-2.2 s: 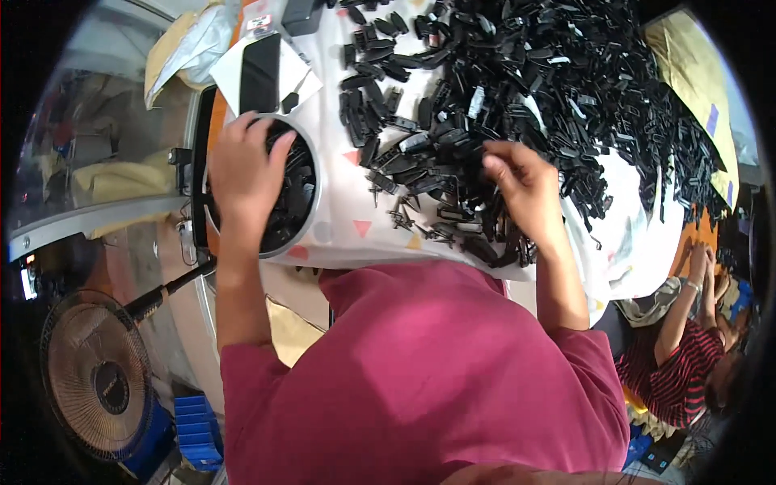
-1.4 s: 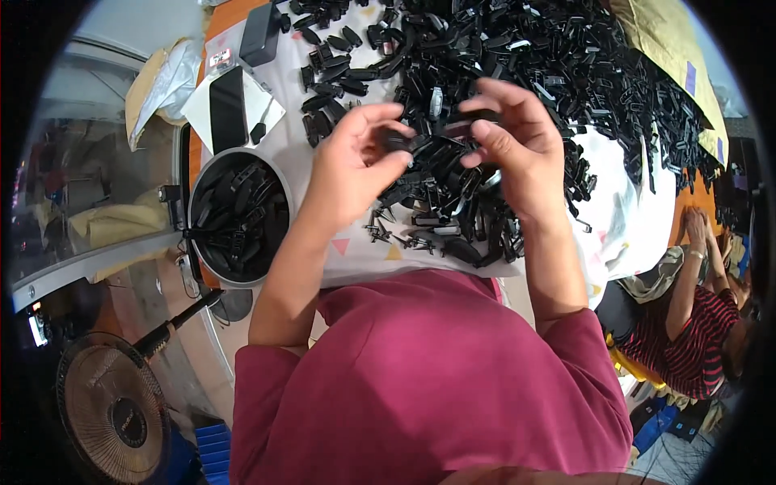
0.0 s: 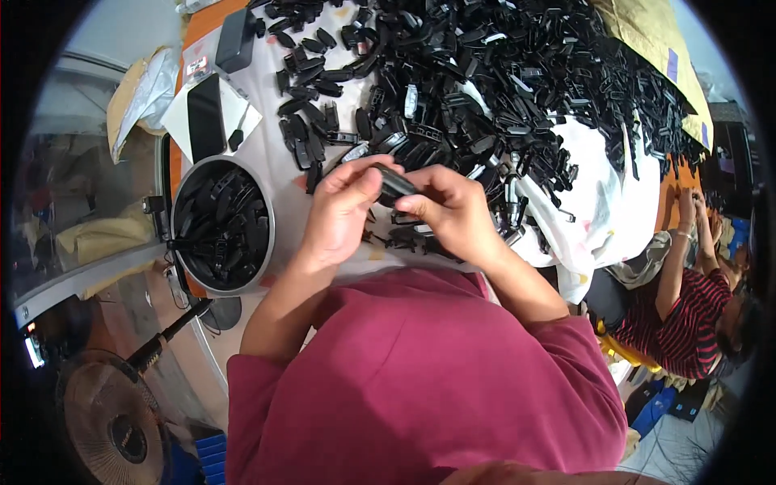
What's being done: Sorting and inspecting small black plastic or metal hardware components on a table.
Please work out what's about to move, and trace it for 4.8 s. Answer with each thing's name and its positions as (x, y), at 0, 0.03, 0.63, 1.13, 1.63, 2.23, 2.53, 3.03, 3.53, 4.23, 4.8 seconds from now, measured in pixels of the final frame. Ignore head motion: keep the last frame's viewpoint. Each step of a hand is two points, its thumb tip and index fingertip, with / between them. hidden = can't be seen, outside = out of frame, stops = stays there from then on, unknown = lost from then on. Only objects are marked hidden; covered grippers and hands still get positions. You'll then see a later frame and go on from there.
black plastic clip base: hidden hidden (317, 150) (335, 143) (411, 131) (413, 156) (410, 151) (404, 176) hidden hidden hidden
black plastic clip cover: hidden hidden hidden hidden (447, 130) (439, 158) (435, 159) (414, 169) (287, 145) hidden hidden
black plastic clip base: hidden hidden hidden hidden hidden hidden hidden hidden hidden (302, 107) (391, 139)
black plastic clip cover: hidden hidden hidden hidden hidden hidden hidden hidden hidden (459, 127) (416, 116)
left hand: (366, 165)/(382, 158) (356, 162)/(371, 159) (316, 160)/(307, 144) (366, 150)/(358, 124) (419, 143)/(417, 119) (421, 173)/(413, 143) (418, 169)/(407, 134) (391, 162)/(411, 157) (272, 116)/(288, 117) (304, 120)/(288, 121) (379, 130)/(382, 118)
right hand: (408, 202)/(411, 180) (406, 203)/(409, 178) (530, 114)/(529, 104) (520, 133)/(520, 120) (460, 126)/(450, 122) (444, 151)/(442, 157) (442, 150)/(438, 152) (409, 187)/(415, 172) (463, 104)/(479, 91) (471, 124)/(459, 108) (418, 133)/(412, 102)

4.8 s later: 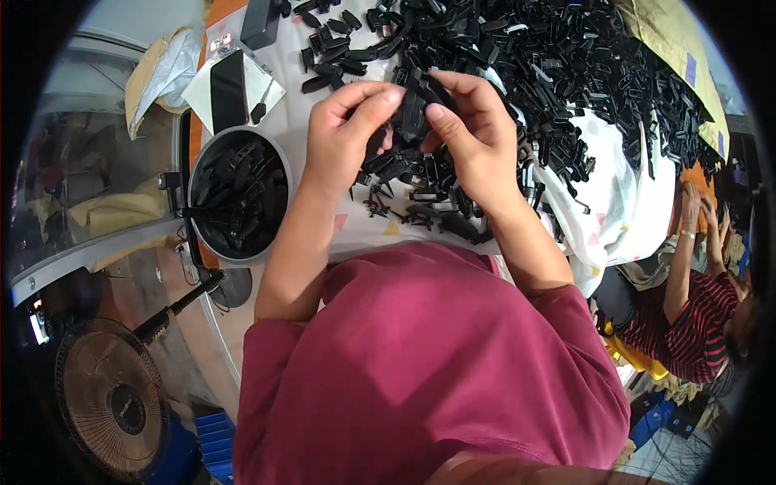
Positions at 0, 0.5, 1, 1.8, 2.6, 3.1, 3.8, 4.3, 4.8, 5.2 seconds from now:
black plastic clip cover: (434, 92) (439, 111) (437, 133) hidden hidden hidden hidden hidden hidden hidden
black plastic clip base: hidden hidden hidden hidden (413, 114) (426, 120) (423, 132) (441, 149) hidden hidden
black plastic clip cover: hidden hidden hidden hidden (459, 95) (447, 104) (444, 136) (446, 141) hidden hidden
left hand: (397, 104)/(400, 94) (419, 125)/(407, 95) (417, 143)/(411, 113) (255, 157)/(240, 145) (415, 126)/(411, 88) (425, 134)/(423, 101) (420, 148)/(422, 117) (425, 139)/(431, 121) (306, 107)/(311, 100) (339, 127)/(341, 121)
right hand: (435, 108)/(431, 79) (464, 123)/(448, 88) (455, 151)/(436, 120) (530, 106)/(528, 93) (465, 109)/(462, 81) (459, 120)/(464, 113) (466, 155)/(453, 130) (442, 161)/(458, 131) (536, 112)/(545, 107) (503, 113)/(498, 97)

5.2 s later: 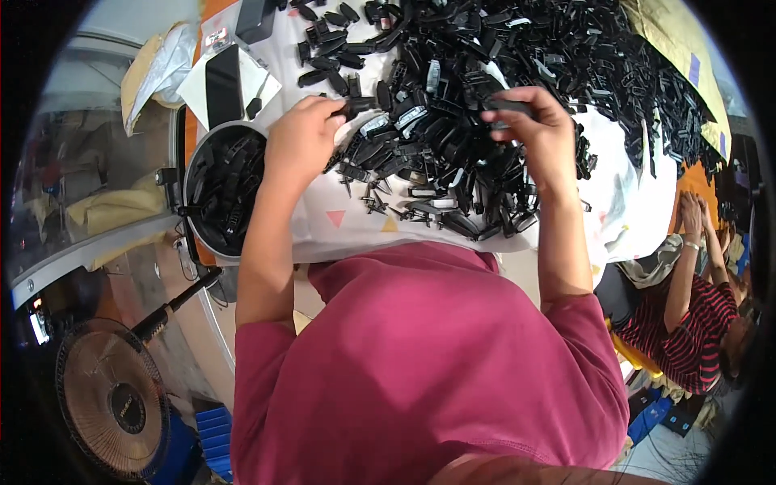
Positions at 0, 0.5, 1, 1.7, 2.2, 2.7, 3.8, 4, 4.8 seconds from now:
black plastic clip base: (349, 108) (430, 128) (423, 119) (431, 145) hidden hidden hidden hidden hidden
black plastic clip cover: (509, 107) (446, 114) (453, 123) (439, 139) (300, 110) hidden hidden hidden hidden
black plastic clip base: hidden hidden hidden (360, 105) (360, 105) (359, 105) (444, 136) (439, 122) hidden
black plastic clip cover: hidden hidden hidden hidden hidden hidden (468, 139) (455, 125) hidden
left hand: (338, 122)/(340, 116) (415, 125)/(413, 110) (432, 138)/(424, 103) (415, 129)/(426, 114) (326, 98)/(324, 91) (360, 119)/(344, 116) (441, 146)/(444, 121) (438, 133)/(439, 106) (344, 86)/(336, 80)
right hand: (506, 109)/(501, 93) (448, 135)/(442, 100) (475, 132)/(466, 104) (440, 155)/(447, 127) (510, 132)/(507, 115) (525, 121)/(522, 109) (482, 126)/(486, 140) (468, 130)/(470, 132) (548, 134)/(546, 123)

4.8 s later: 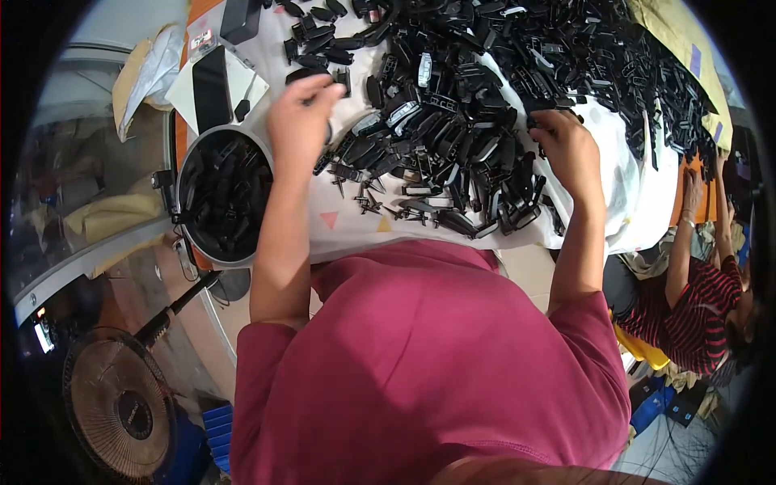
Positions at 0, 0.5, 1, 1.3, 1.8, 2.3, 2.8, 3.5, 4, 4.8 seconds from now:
black plastic clip base: hidden hidden hidden (411, 102) (429, 111) (425, 111) hidden hidden hidden hidden
black plastic clip cover: hidden hidden (506, 95) (480, 102) (460, 113) (441, 117) (289, 143) hidden hidden hidden
black plastic clip cover: hidden hidden hidden hidden hidden hidden hidden hidden (569, 139) (494, 94)
left hand: (330, 84)/(323, 78) (353, 101)/(356, 94) (348, 102)/(355, 99) (409, 111)/(401, 89) (417, 134)/(423, 96) (430, 128)/(428, 91) (279, 152)/(275, 137) (305, 117)/(289, 109) (292, 103)/(278, 100) (426, 105)/(442, 73)
right hand: (544, 127)/(543, 115) (554, 150)/(547, 132) (522, 100)/(511, 86) (499, 98)/(483, 85) (485, 105)/(472, 105) (452, 118)/(454, 114) (475, 135)/(479, 108) (540, 136)/(549, 131) (555, 134)/(563, 128) (517, 99)/(511, 78)

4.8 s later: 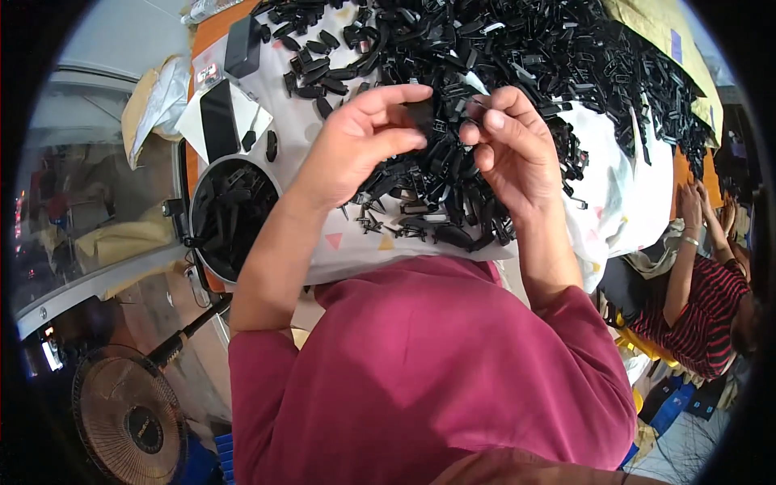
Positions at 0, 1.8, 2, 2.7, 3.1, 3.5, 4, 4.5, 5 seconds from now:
black plastic clip base: (418, 115) (435, 142) (323, 121) hidden hidden hidden hidden hidden hidden
black plastic clip cover: (473, 109) (443, 137) (328, 114) hidden hidden hidden hidden hidden hidden
black plastic clip base: hidden hidden hidden hidden hidden (406, 95) (428, 112) (430, 109) (438, 128)
black plastic clip cover: hidden hidden hidden hidden (553, 93) (454, 88) (455, 109) (452, 117) (449, 124)
left hand: (413, 126)/(426, 95) (418, 125)/(430, 108) (311, 89)/(329, 86) (326, 90)/(319, 84) (317, 101)/(305, 96) (409, 120)/(406, 82) (427, 136)/(426, 100) (435, 126)/(433, 97) (436, 129)/(439, 106)
right hand: (494, 111)/(487, 93) (453, 153)/(454, 154) (541, 159)/(542, 150) (519, 128)/(519, 98) (562, 94)/(552, 82) (467, 97)/(458, 76) (467, 123)/(466, 91) (458, 136)/(461, 110) (452, 154)/(466, 119)

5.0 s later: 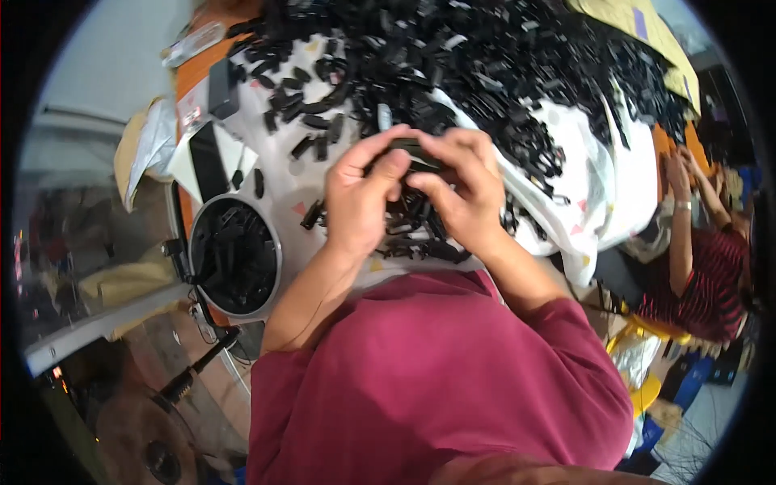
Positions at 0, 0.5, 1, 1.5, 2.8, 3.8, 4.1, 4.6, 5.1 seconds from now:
black plastic clip base: (405, 153) (300, 173) hidden hidden hidden hidden hidden hidden hidden
black plastic clip cover: (415, 147) (303, 163) hidden hidden hidden hidden hidden hidden hidden
black plastic clip base: hidden hidden hidden (355, 135) (405, 157) hidden hidden hidden hidden
black plastic clip cover: hidden hidden hidden (483, 124) (424, 160) hidden hidden hidden hidden
black plastic clip base: hidden hidden (319, 148) (319, 148) (319, 148) (319, 148) (333, 151) (360, 157) (418, 154)
left hand: (402, 154)/(404, 131) (291, 141)/(298, 146) (309, 151)/(300, 145) (353, 155)/(356, 117) (408, 165)/(397, 136) (253, 210)/(218, 194) (327, 151)/(309, 150) (362, 162)/(360, 141) (428, 161)/(426, 138)
right hand: (421, 175)/(429, 140) (492, 148)/(492, 132) (499, 146)/(496, 128) (490, 122)/(476, 100) (422, 166)/(424, 146) (466, 137)/(469, 116) (471, 134)/(488, 125) (481, 148)/(481, 127) (477, 130)/(469, 115)

